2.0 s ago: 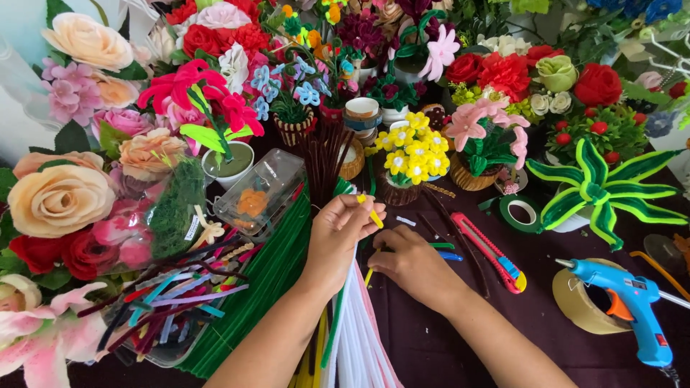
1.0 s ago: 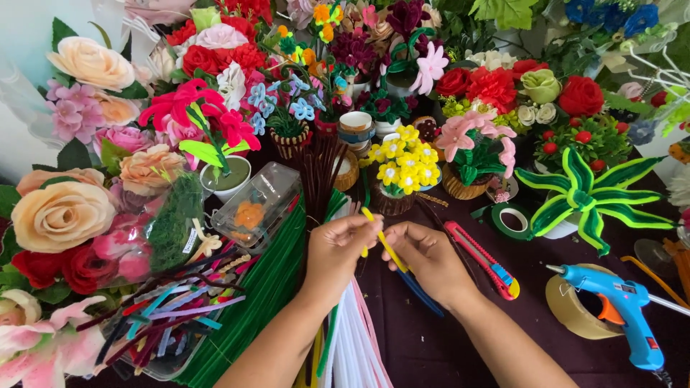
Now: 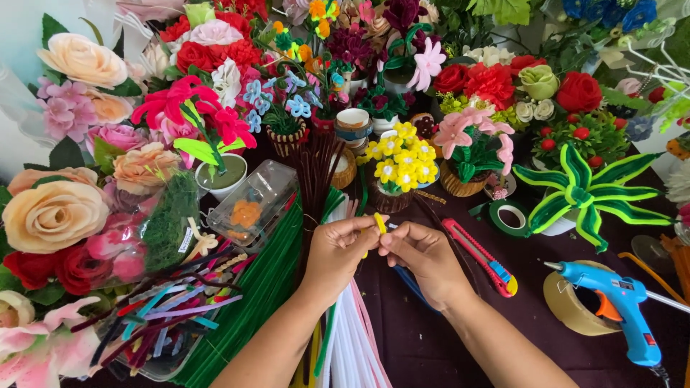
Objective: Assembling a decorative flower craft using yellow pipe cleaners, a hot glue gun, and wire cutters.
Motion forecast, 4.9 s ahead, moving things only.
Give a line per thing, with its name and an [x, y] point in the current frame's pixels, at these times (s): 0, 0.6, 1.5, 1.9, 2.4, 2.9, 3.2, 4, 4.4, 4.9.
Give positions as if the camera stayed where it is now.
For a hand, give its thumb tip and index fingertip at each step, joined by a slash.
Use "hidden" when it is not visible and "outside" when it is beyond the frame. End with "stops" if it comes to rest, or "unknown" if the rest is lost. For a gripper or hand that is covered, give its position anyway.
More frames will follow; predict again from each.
yellow pipe cleaner piece: [365, 248] [376, 232] [371, 237] [375, 246] [361, 232] [358, 230] [356, 229] [373, 245] stops
yellow pipe cleaner piece: hidden hidden [398, 255] [399, 243] [381, 259] [375, 251] [376, 249] [376, 223] [371, 221] hidden
left hand: [377, 231]/[382, 220] [378, 223]/[382, 218] [371, 224]/[375, 215] [386, 233]/[385, 219] [371, 219]/[374, 211] [365, 216]/[368, 204] [362, 212]/[363, 199] [376, 223]/[383, 211] stops
right hand: [382, 237]/[383, 247] [378, 240]/[375, 255] [414, 265]/[414, 273] [405, 254]/[404, 256] [386, 250]/[375, 247] [389, 236]/[385, 234] [380, 240]/[371, 232] [381, 236]/[379, 244] [380, 234]/[378, 244] [381, 238]/[376, 253]

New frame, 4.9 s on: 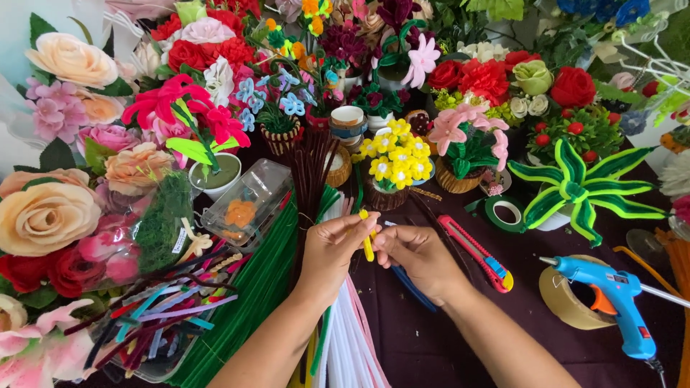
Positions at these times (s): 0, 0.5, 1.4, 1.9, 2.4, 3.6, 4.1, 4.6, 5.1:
yellow pipe cleaner piece: [367, 240] [359, 220] [359, 222] [360, 224] [356, 217] [361, 227] [357, 221] [362, 224] [375, 237]
green pipe cleaner stem: hidden [399, 252] [379, 236] [372, 235] [368, 233] [371, 229] [367, 231] [373, 227] [378, 223]
left hand: [372, 221]/[375, 212] [371, 218]/[369, 206] [362, 212]/[361, 201] [369, 218]/[368, 206] [355, 215]/[348, 190] [366, 220]/[361, 197] [354, 214]/[345, 186] [362, 216]/[358, 197] [374, 224]/[390, 215]
right hand: [376, 236]/[372, 251] [397, 243]/[398, 239] [384, 235]/[373, 240] [381, 238]/[372, 242] [381, 232]/[371, 234] [383, 234]/[374, 238] [382, 234]/[375, 235] [382, 234]/[373, 237] [389, 231]/[382, 237]

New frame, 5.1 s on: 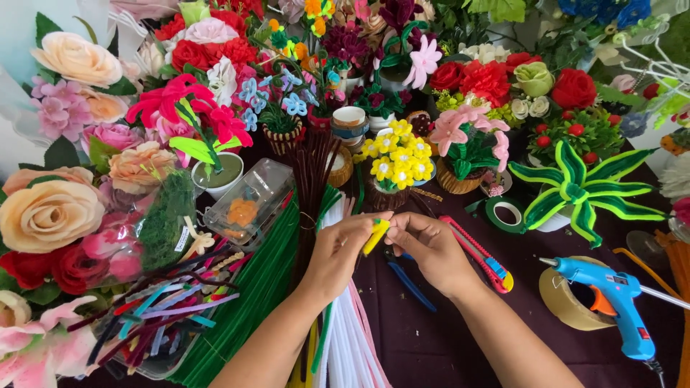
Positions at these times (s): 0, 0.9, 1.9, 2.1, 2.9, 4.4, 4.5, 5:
yellow pipe cleaner piece: [375, 236] [358, 244] [366, 246] [367, 248] [366, 255] [373, 239] [372, 239] [371, 245]
green pipe cleaner stem: [378, 222] hidden [394, 251] [395, 251] [385, 251] [382, 243] [380, 243] [386, 247]
left hand: [375, 224]/[390, 215] [378, 236]/[381, 242] [389, 246]/[386, 247] [385, 244]/[366, 264] [376, 251]/[358, 266] [372, 243]/[362, 265] [371, 245]/[362, 266] [368, 247]/[357, 269]
right hand: [390, 231]/[382, 236] [386, 242]/[365, 229] [381, 250]/[382, 241] [380, 251]/[380, 240] [381, 250]/[377, 243] [373, 247]/[368, 228] [376, 245]/[367, 229] [387, 248]/[377, 239]

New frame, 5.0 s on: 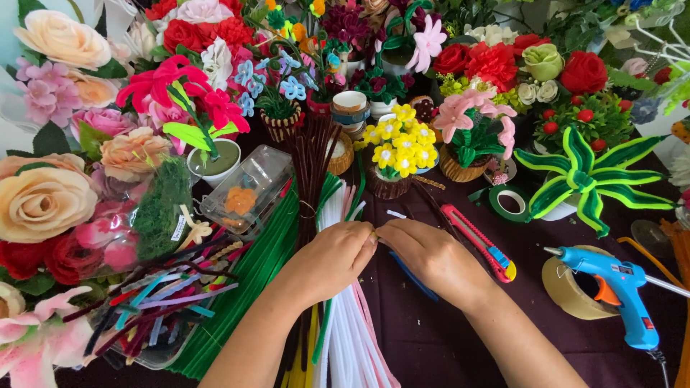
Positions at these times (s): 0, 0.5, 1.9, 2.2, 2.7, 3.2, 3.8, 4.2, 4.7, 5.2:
yellow pipe cleaner piece: [373, 235] [375, 231] [386, 230] [383, 227] [387, 244] [390, 245] [381, 240] [372, 231] [376, 240] [387, 237]
green pipe cleaner stem: [389, 237] [396, 240] [410, 216] [405, 196] [411, 214] [400, 246] [427, 231] [389, 225] [421, 233] [392, 239]
left hand: [370, 237]/[359, 259] [376, 219]/[381, 204] [379, 235]/[375, 259] [384, 229]/[382, 252] [386, 244]/[383, 271] [388, 248]/[387, 272] [388, 238]/[388, 257] [379, 234]/[383, 258] [384, 238]/[372, 264] [381, 238]/[383, 262]
right hand: [390, 238]/[379, 229] [397, 227]/[389, 226] [395, 227]/[397, 228] [405, 211]/[397, 223] [401, 237]/[394, 234] [401, 242]/[396, 243] [400, 231]/[396, 233] [401, 227]/[396, 228] [400, 232]/[395, 238] [411, 226]/[403, 228]

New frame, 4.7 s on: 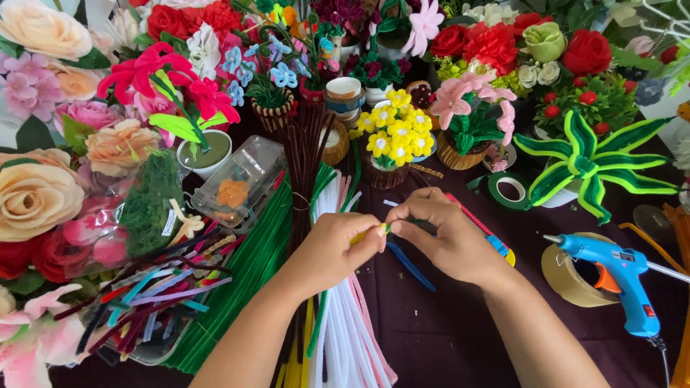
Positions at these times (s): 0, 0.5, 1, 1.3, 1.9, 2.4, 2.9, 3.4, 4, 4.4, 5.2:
yellow pipe cleaner piece: [372, 232] [382, 229] [362, 228] [367, 226] [378, 223] [375, 191] [366, 188] [393, 197] [400, 204] [388, 194] [384, 198]
green pipe cleaner stem: [418, 224] [388, 232] [385, 221] [389, 216] [395, 206] [401, 198] [382, 221] [383, 252] [382, 261] [381, 243] [382, 248]
left hand: [379, 230]/[368, 257] [376, 231]/[378, 255] [377, 228]/[374, 252] [387, 228]/[370, 253] [377, 225]/[380, 251] [382, 222]/[364, 189] [384, 209]/[387, 211] [397, 221]/[397, 221] [402, 229]/[403, 226] [387, 215]/[391, 213] [386, 217]/[389, 213]
right hand: [397, 224]/[392, 229] [407, 218]/[398, 219] [390, 222]/[382, 225] [393, 230]/[395, 240] [403, 219]/[395, 226] [401, 202]/[397, 202] [379, 217]/[377, 219] [402, 202]/[401, 197] [406, 206]/[406, 204] [408, 201]/[398, 199] [405, 205]/[389, 204]

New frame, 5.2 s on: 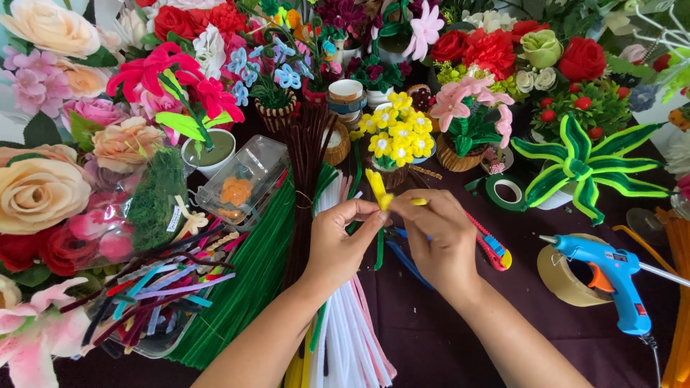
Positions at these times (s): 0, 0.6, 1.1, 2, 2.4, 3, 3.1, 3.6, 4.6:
yellow pipe cleaner piece: [384, 196] [384, 199] [366, 196] [392, 212] [367, 200] [383, 214] [382, 216] [378, 213] [375, 202]
green pipe cleaner stem: [381, 246] [380, 215] hidden hidden [371, 206] [368, 199] [368, 198] [367, 192] [365, 181]
left hand: [385, 215]/[388, 212] [400, 219]/[384, 199] [373, 200]/[378, 197] [389, 221]/[392, 222] [370, 206]/[374, 208] [382, 221]/[379, 222] [384, 219]/[382, 221] [377, 213]/[374, 209] [378, 210]/[376, 203]
right hand: [404, 203]/[388, 202] [402, 203]/[399, 193] [392, 215]/[394, 213] [400, 212]/[400, 199] [399, 209]/[398, 208] [392, 209]/[391, 208] [392, 213]/[392, 209] [398, 209]/[399, 208] [400, 214]/[404, 181]

